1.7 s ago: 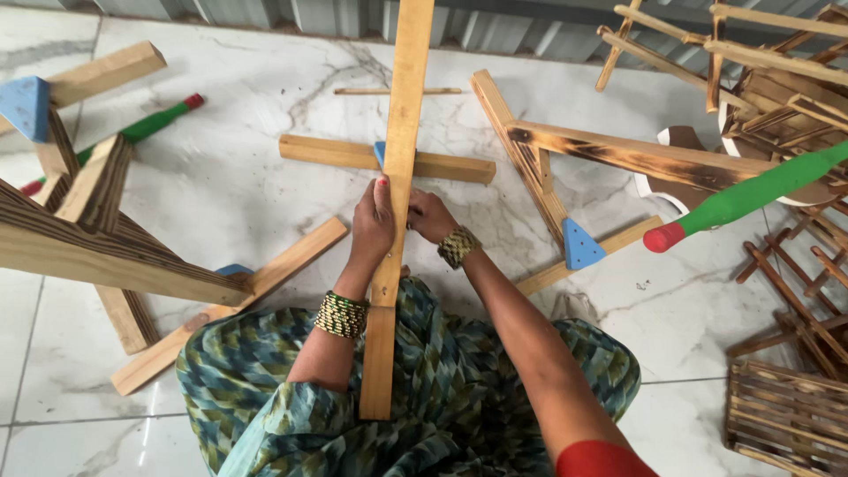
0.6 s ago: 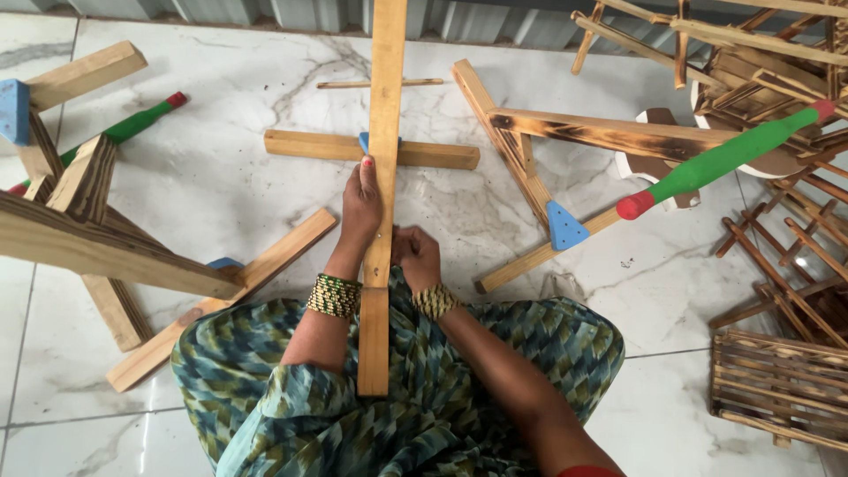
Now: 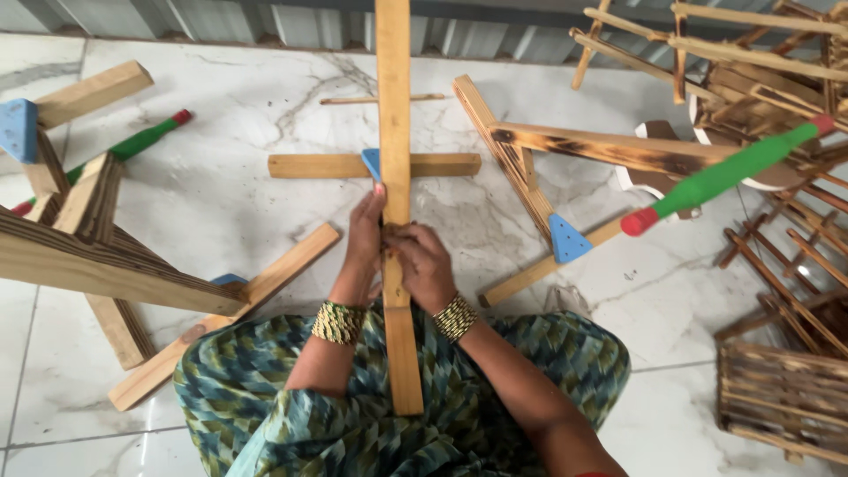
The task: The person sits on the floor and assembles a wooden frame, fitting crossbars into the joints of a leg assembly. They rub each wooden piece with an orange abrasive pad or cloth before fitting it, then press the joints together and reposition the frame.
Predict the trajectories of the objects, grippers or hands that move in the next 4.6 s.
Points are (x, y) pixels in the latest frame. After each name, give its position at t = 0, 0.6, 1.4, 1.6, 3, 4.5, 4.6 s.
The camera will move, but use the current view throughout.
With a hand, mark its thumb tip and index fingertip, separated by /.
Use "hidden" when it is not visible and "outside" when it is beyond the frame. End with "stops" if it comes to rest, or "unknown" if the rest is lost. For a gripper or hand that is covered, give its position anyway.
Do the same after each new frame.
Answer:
wooden frame with blue bracket: (396, 212) (398, 216) (396, 209) (394, 225) (400, 170) (395, 161) (394, 159)
small orange cloth: (391, 238) (398, 238) (407, 237) (424, 89) (398, 253) (423, 295) (421, 271)
left hand: (378, 186)/(397, 186) (392, 211)/(393, 197) (382, 190)/(395, 188) (384, 207)/(392, 212) (382, 116)/(401, 133) (381, 99)/(399, 119) (379, 97)/(398, 118)

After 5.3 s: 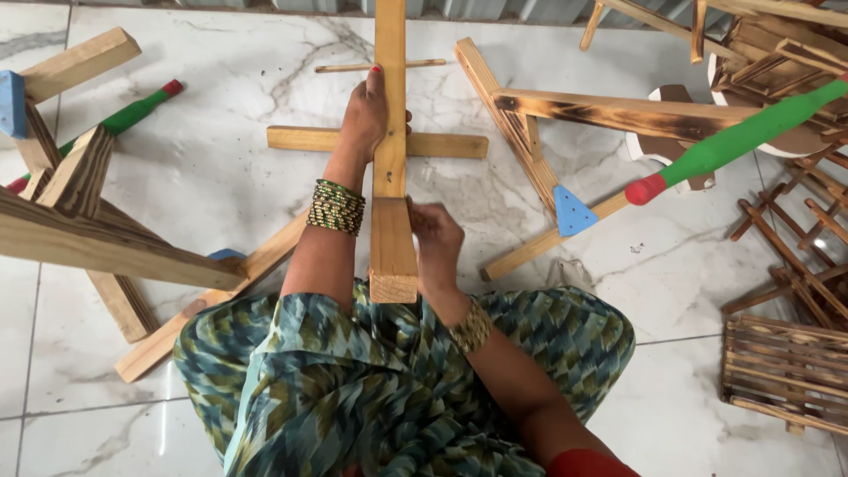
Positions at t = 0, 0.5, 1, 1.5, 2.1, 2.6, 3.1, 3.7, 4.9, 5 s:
wooden frame with blue bracket: (392, 130) (389, 132) (401, 123) (405, 112) (409, 116) (414, 106) (413, 116) (400, 122) stops
small orange cloth: (411, 209) (410, 201) (428, 161) (429, 251) (436, 256) (395, 184) (385, 193) (398, 215) hidden hidden
left hand: (374, 64)/(399, 89) (371, 67)/(396, 91) (378, 59)/(399, 80) (383, 49)/(404, 72) (386, 56)/(407, 78) (392, 56)/(401, 74) (389, 63)/(403, 81) (400, 218)/(415, 198) (395, 185)/(395, 185) (393, 183)/(391, 178)
right hand: (413, 218)/(409, 213) (412, 207)/(410, 200) (426, 160)/(423, 151) (437, 269)/(426, 259) (466, 267)/(445, 266) (409, 185)/(394, 178) (413, 298)/(402, 221) (412, 238)/(421, 204) (414, 256)/(425, 219) (415, 258)/(426, 221)

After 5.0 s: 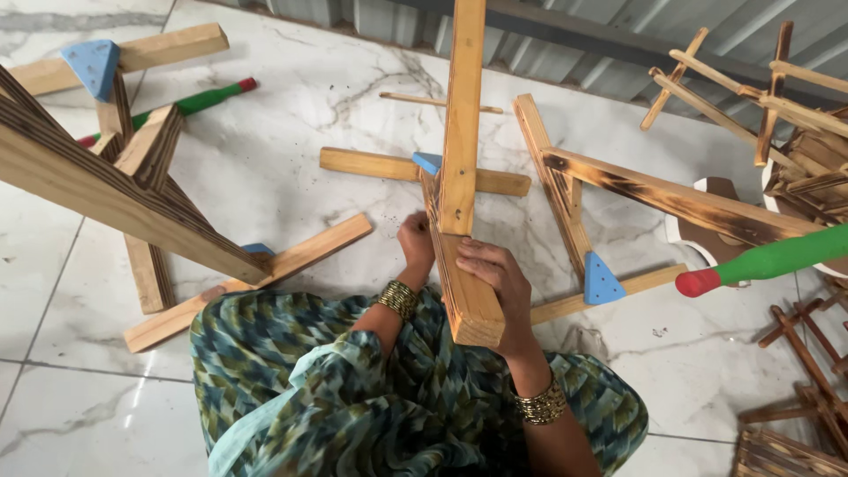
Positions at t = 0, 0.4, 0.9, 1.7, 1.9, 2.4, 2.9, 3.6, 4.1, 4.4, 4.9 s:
wooden frame with blue bracket: (461, 164) (459, 177) (457, 176) (455, 173) (458, 166) (457, 163) (451, 183) (452, 172) stops
small orange cloth: hidden (429, 176) (419, 185) (449, 252) (453, 241) (442, 245) (442, 280) (432, 124) (451, 269) (413, 294) (455, 285)
left hand: (426, 213)/(425, 207) (419, 178)/(426, 168) (416, 197)/(416, 193) (461, 258)/(463, 251) (447, 353)/(431, 286) (480, 372)/(463, 326) (459, 373)/(454, 336) (436, 346)/(450, 320) (371, 311)/(431, 261) (405, 286)/(450, 268) (428, 295)/(441, 275)
right hand: (440, 294)/(460, 261) (437, 316)/(458, 283) (431, 319)/(451, 283) (433, 303)/(448, 267) (442, 314)/(457, 254) (456, 223)/(450, 221) (460, 306)/(465, 294) (453, 124)/(444, 125) (456, 273)/(451, 253) (440, 328)/(423, 303) (461, 283)/(458, 279)

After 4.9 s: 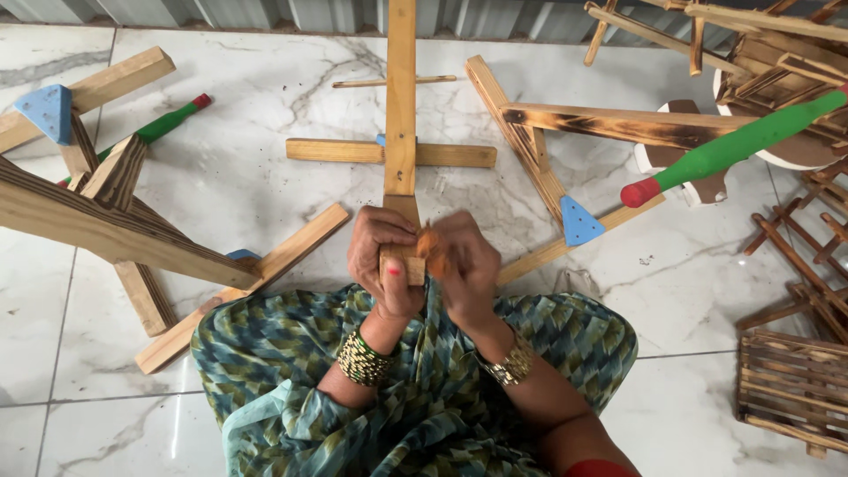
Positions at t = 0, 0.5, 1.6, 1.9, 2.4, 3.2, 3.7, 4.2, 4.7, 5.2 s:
wooden frame with blue bracket: (400, 133) (397, 130) (396, 138) (397, 137) (397, 140) (401, 149) (394, 127) (389, 118) (389, 122) (389, 125)
small orange cloth: (432, 249) (422, 236) (408, 151) (404, 83) (406, 156) (415, 80) (418, 199) (407, 218) (406, 226) (403, 238)
left hand: (397, 258)/(411, 239) (381, 257)/(361, 195) (402, 277)/(422, 257) (404, 282)/(422, 262) (412, 278)/(431, 260) (416, 302)/(432, 281) (364, 242)/(401, 234) (340, 212)/(383, 203) (341, 225)/(392, 209) (317, 243)/(397, 193)
right hand: (436, 246)/(434, 243) (428, 231)/(435, 220) (416, 150)/(406, 144) (412, 89)/(404, 85) (418, 151)/(405, 149) (429, 88)/(412, 76) (419, 199)/(416, 192) (412, 224)/(411, 212) (418, 233)/(415, 227) (416, 253)/(417, 244)

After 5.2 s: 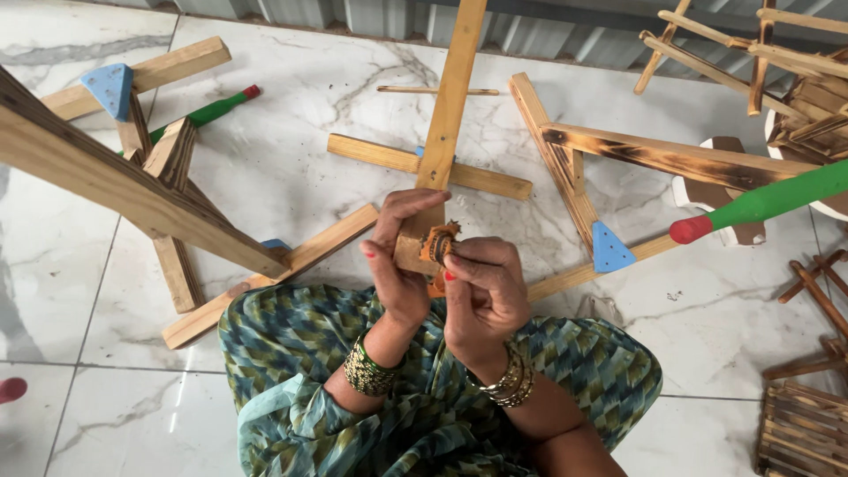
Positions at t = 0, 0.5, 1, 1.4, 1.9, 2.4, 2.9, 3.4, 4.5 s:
small orange cloth: (439, 246) (417, 235) (428, 189) (449, 146) (454, 168) (452, 183) hidden hidden (444, 219)
left hand: (360, 243)/(439, 202) (344, 260)/(435, 234) (409, 257)/(437, 251) (405, 258)/(436, 252) (403, 266)/(431, 259) (400, 282)/(429, 271) (418, 285)/(443, 272) (430, 323)/(443, 282) (444, 257)/(452, 185)
right hand: (450, 263)/(452, 255) (411, 289)/(394, 275) (452, 194)/(444, 179) (460, 163)/(460, 152) (450, 184)/(448, 179) (442, 177)/(438, 173) (437, 175)/(443, 167) (447, 168)/(449, 160) (466, 213)/(458, 201)

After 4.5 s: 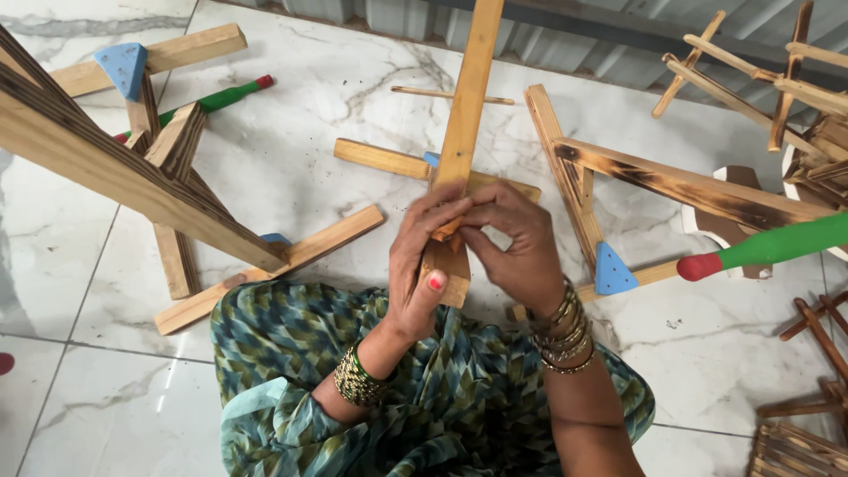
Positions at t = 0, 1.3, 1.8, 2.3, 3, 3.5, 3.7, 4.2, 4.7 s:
wooden frame with blue bracket: (458, 148) (463, 161) (466, 166) (459, 173) (458, 177) (459, 184) (458, 191) (456, 189) (463, 178)
small orange cloth: (448, 231) (430, 214) (429, 185) (419, 187) hidden hidden hidden (419, 213) (481, 277)
left hand: (444, 273)/(459, 199) (432, 217)/(432, 211) (425, 189)/(425, 186) (415, 180)/(418, 182) (414, 160)/(407, 160) (440, 166)/(435, 168) (435, 182)/(432, 184) (418, 221)/(421, 213) (458, 279)/(470, 270)
right hand: (471, 226)/(463, 214) (467, 351)/(477, 299) (471, 378)/(478, 322) (446, 379)/(450, 349) (445, 360)/(448, 356) (438, 387)/(442, 364) (436, 412)/(445, 364) (426, 405)/(435, 345) (451, 373)/(452, 308)

